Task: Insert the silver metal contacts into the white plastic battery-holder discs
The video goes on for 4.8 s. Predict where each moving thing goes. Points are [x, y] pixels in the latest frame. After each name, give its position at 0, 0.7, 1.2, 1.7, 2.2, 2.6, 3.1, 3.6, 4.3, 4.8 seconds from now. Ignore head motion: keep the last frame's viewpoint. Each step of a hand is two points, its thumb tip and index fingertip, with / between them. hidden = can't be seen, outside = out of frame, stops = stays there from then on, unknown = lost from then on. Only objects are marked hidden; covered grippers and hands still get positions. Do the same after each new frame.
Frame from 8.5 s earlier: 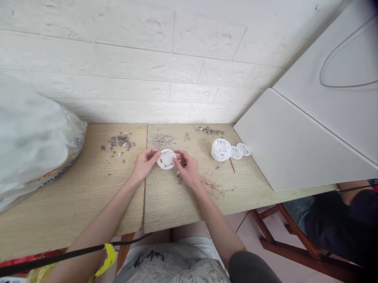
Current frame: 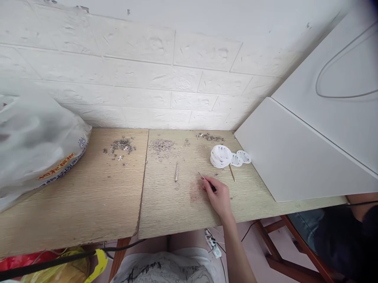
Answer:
small dark-handled screwdriver: [208, 182] [209, 183] [176, 180] [174, 185] [175, 191] [175, 191] [177, 193] [176, 193] [177, 191] [179, 190]
right hand: [205, 180]/[200, 179] [204, 179]/[200, 178] [172, 182]/[171, 171] [167, 185]/[173, 173] [163, 190]/[170, 177] [167, 190]/[170, 182] [171, 189]/[172, 181] [170, 190]/[169, 185] [173, 189]/[174, 181] [175, 187]/[174, 181]

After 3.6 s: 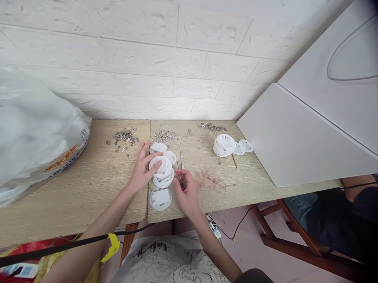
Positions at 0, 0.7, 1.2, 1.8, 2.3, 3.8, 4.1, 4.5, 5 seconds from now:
small dark-handled screwdriver: [181, 181] [183, 179] [185, 178] [178, 147] hidden [186, 138] [185, 137] stops
white plastic battery-holder disc: hidden [155, 166] [153, 165] [135, 158] [137, 152] [156, 142] [159, 142] [160, 145] [162, 146]
left hand: [161, 161]/[163, 154] [158, 162]/[161, 153] [156, 158]/[154, 153] [138, 149]/[134, 143] [141, 150]/[126, 141] [159, 146]/[155, 134] [161, 147]/[159, 132] [161, 147]/[160, 134] [164, 147]/[161, 138]
right hand: [176, 179]/[174, 174] [179, 177]/[179, 170] [181, 176]/[179, 170] [174, 145]/[172, 145] [172, 146]/[170, 147] [176, 140]/[178, 140] [174, 141]/[173, 140] stops

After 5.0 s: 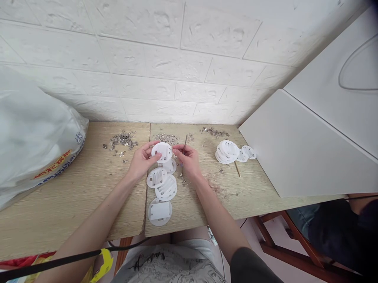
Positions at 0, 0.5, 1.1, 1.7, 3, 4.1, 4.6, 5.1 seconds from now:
small dark-handled screwdriver: [185, 145] [178, 149] [172, 157] [180, 147] [175, 155] [176, 154] [179, 150] [179, 150]
left hand: [165, 153]/[161, 143] [157, 154]/[158, 155] [159, 154]/[161, 158] [159, 154]/[161, 155] [163, 154]/[164, 149] [165, 151]/[163, 146] [160, 146]/[162, 147] [164, 150]/[163, 146]
right hand: [173, 149]/[173, 149] [167, 154]/[166, 154] [163, 158]/[162, 161] [170, 151]/[171, 153] [170, 153]/[167, 155] [170, 154]/[169, 158] [172, 151]/[169, 153] [171, 152]/[172, 155]

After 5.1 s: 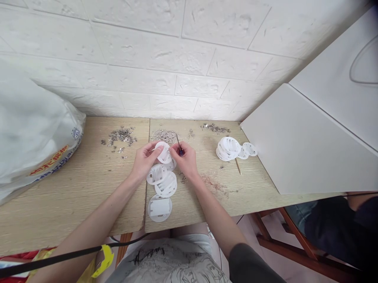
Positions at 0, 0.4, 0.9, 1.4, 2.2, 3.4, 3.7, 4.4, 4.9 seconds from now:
small dark-handled screwdriver: [180, 146] [181, 143] [182, 144] [180, 146] [179, 150] [170, 154] [170, 154] [171, 157] [173, 153]
white plastic battery-holder disc: [163, 153] [163, 152] [164, 152] [166, 150] [155, 146] stops
left hand: [164, 146]/[163, 143] [163, 146]/[163, 143] [163, 146]/[163, 142] [164, 149]/[165, 140] [151, 139]/[156, 142] [152, 139]/[156, 149] stops
right hand: [171, 148]/[172, 152] [170, 149]/[173, 151] [170, 148]/[172, 149] [172, 146]/[173, 150] [176, 148]/[168, 143] [172, 156]/[162, 152] stops

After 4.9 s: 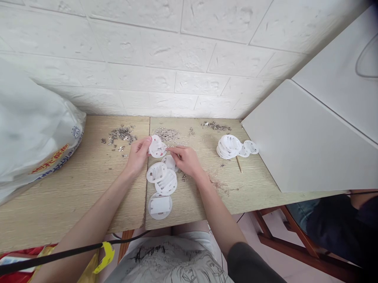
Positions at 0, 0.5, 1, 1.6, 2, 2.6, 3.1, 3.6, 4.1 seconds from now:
white plastic battery-holder disc: [155, 145] [156, 146] [156, 146] [156, 146] [157, 147] [158, 147] [159, 148] stops
left hand: [152, 137]/[157, 145] [153, 138]/[158, 146] [153, 138]/[157, 146] [153, 138]/[157, 145] [155, 139]/[159, 145] [155, 139]/[160, 145] [157, 141]/[162, 145] [156, 140]/[162, 144] [159, 142]/[165, 145]

